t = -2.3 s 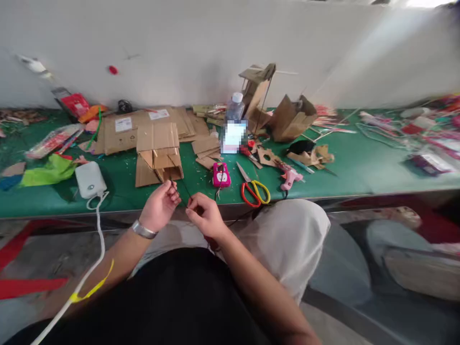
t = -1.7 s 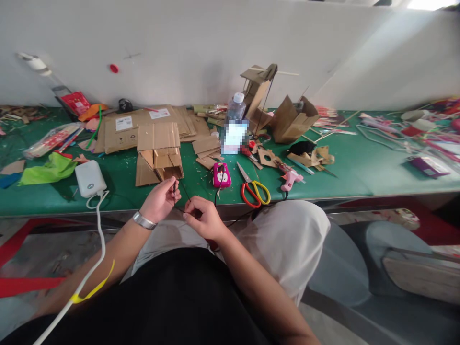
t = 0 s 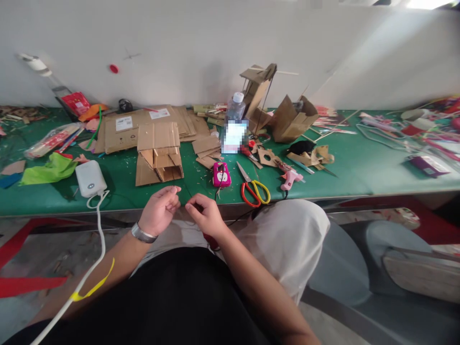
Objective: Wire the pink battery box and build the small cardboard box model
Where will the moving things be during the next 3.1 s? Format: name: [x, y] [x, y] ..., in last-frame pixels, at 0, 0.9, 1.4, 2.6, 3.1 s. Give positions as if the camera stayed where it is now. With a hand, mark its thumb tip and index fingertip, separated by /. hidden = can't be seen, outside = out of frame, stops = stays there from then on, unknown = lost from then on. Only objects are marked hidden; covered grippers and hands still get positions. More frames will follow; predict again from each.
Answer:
left hand: [179, 188]/[180, 190] [180, 196]/[187, 198] [182, 197]/[185, 200] [183, 206]/[189, 196] [187, 203]/[187, 201]
right hand: [186, 205]/[188, 210] [184, 207]/[189, 216] [184, 210]/[189, 216] [188, 204]/[186, 207] [189, 200]/[189, 200]

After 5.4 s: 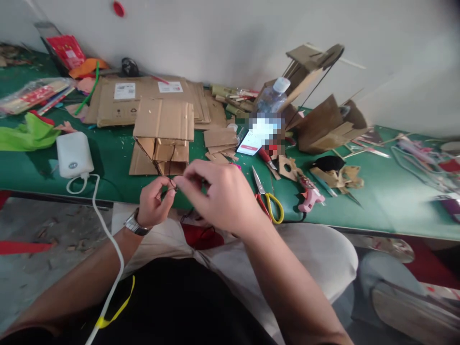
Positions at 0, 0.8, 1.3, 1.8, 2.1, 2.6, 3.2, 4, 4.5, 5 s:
length of black string: [173, 187] [195, 195] [198, 195] [197, 195] [198, 196] [198, 195] [198, 195] [197, 197] [199, 200] [206, 190]
tiny cardboard square: [175, 183] [195, 191] [198, 194] [198, 191] [199, 192] [199, 193] [198, 193] [198, 195] [196, 191] [192, 184]
left hand: [175, 187]/[175, 188] [196, 195]/[196, 195] [197, 194]/[193, 197] [196, 193]/[194, 196] [196, 194]/[195, 195] [195, 193]/[196, 193] [195, 193]/[195, 194] [196, 195]/[196, 196] [192, 191]/[193, 193] [192, 184]/[191, 184]
right hand: [177, 177]/[188, 186] [196, 197]/[192, 185] [196, 198]/[191, 186] [196, 197]/[195, 190] [199, 197]/[197, 191] [199, 197]/[199, 190] [199, 198]/[198, 190] [199, 199]/[196, 192] [216, 194]/[213, 186] [265, 209]/[266, 190]

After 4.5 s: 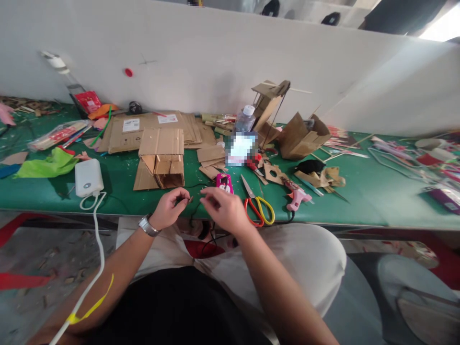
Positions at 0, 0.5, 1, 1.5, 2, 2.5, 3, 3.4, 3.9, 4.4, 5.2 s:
scissors with orange and yellow handles: [256, 204] [252, 203] [272, 183] [213, 228] [205, 225] [206, 223] [207, 222] [206, 223] [206, 223] [206, 223] [259, 198]
length of black string: [194, 206] [199, 197] [200, 194] [198, 196] [200, 195] stops
tiny cardboard square: [190, 198] [187, 192] [190, 193] [181, 191] [186, 190] [191, 189] [191, 189] [191, 189] [190, 189] [190, 188] [192, 179]
left hand: [187, 199]/[188, 201] [186, 192]/[186, 193] [189, 194]/[188, 194] [179, 186]/[179, 187] unknown
right hand: [206, 197]/[204, 191] [256, 213]/[255, 196] [264, 190]/[268, 174] [207, 234]/[198, 224] [200, 226]/[195, 217] [200, 221]/[193, 213] [199, 220]/[192, 213] [199, 220]/[192, 213] [199, 220]/[192, 214] [198, 220]/[192, 213] [261, 202]/[261, 193]

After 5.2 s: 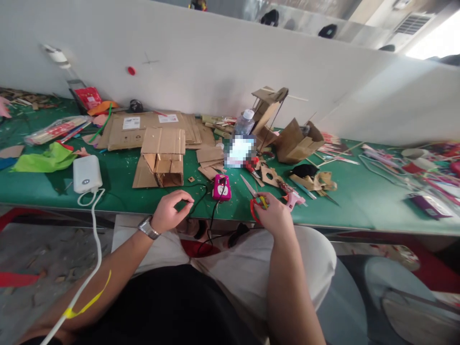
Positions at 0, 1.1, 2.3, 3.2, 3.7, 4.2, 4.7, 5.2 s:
length of black string: [201, 195] [190, 199] [183, 146] hidden hidden [210, 157] [198, 173] [184, 173]
left hand: [191, 202]/[192, 203] [163, 191]/[154, 185] [153, 167]/[158, 154] [156, 169]/[157, 149] stops
right hand: [257, 203]/[257, 194] [190, 191]/[191, 186] [197, 136]/[206, 142] unknown

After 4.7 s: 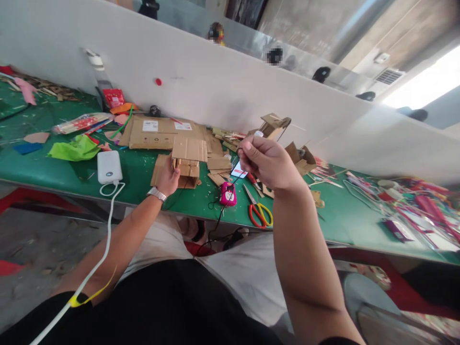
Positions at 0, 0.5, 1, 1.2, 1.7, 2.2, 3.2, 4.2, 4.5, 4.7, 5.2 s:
length of black string: [234, 179] [226, 178] [229, 178] [236, 182] [242, 187] [201, 209] [213, 197] [262, 148] [214, 186] [196, 211] [189, 210]
right hand: [242, 143]/[243, 156] [236, 163]/[233, 166] [245, 163]/[242, 168] [260, 165]/[261, 171] [288, 155]/[285, 171] [183, 190]/[190, 192] [211, 190]/[203, 190] [331, 74]/[315, 92] [237, 147]/[223, 159] [189, 197]/[190, 187] [183, 191]/[186, 185]

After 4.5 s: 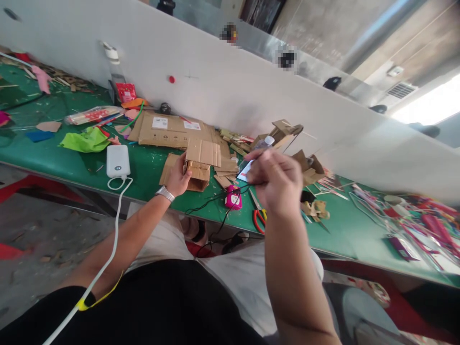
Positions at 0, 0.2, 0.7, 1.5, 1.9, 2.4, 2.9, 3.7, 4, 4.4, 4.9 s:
length of black string: [226, 190] [200, 212] [193, 210] [192, 208] [198, 229] [237, 188] [229, 141] [229, 153] stops
spool of black yarn: [307, 196] [307, 196] [307, 196] [307, 196] [307, 196] hidden hidden [310, 197] [314, 195] [327, 192] [229, 209]
left hand: [190, 172]/[190, 155] [191, 171]/[190, 154] [192, 172]/[190, 154] [190, 172]/[191, 158] [189, 171]/[189, 156] [189, 171]/[188, 155] [190, 171]/[188, 154] [187, 171]/[185, 160] [187, 171]/[185, 160] [192, 181]/[173, 161] [216, 221]/[214, 214]
right hand: [257, 153]/[240, 163] [196, 198]/[197, 188] [189, 191]/[192, 185] [191, 192]/[190, 190] [196, 216]/[200, 226] [250, 166]/[244, 168] [252, 134]/[249, 127] [296, 197]/[297, 192] [299, 187]/[302, 185] [350, 201]/[347, 191] [258, 209]/[250, 204]

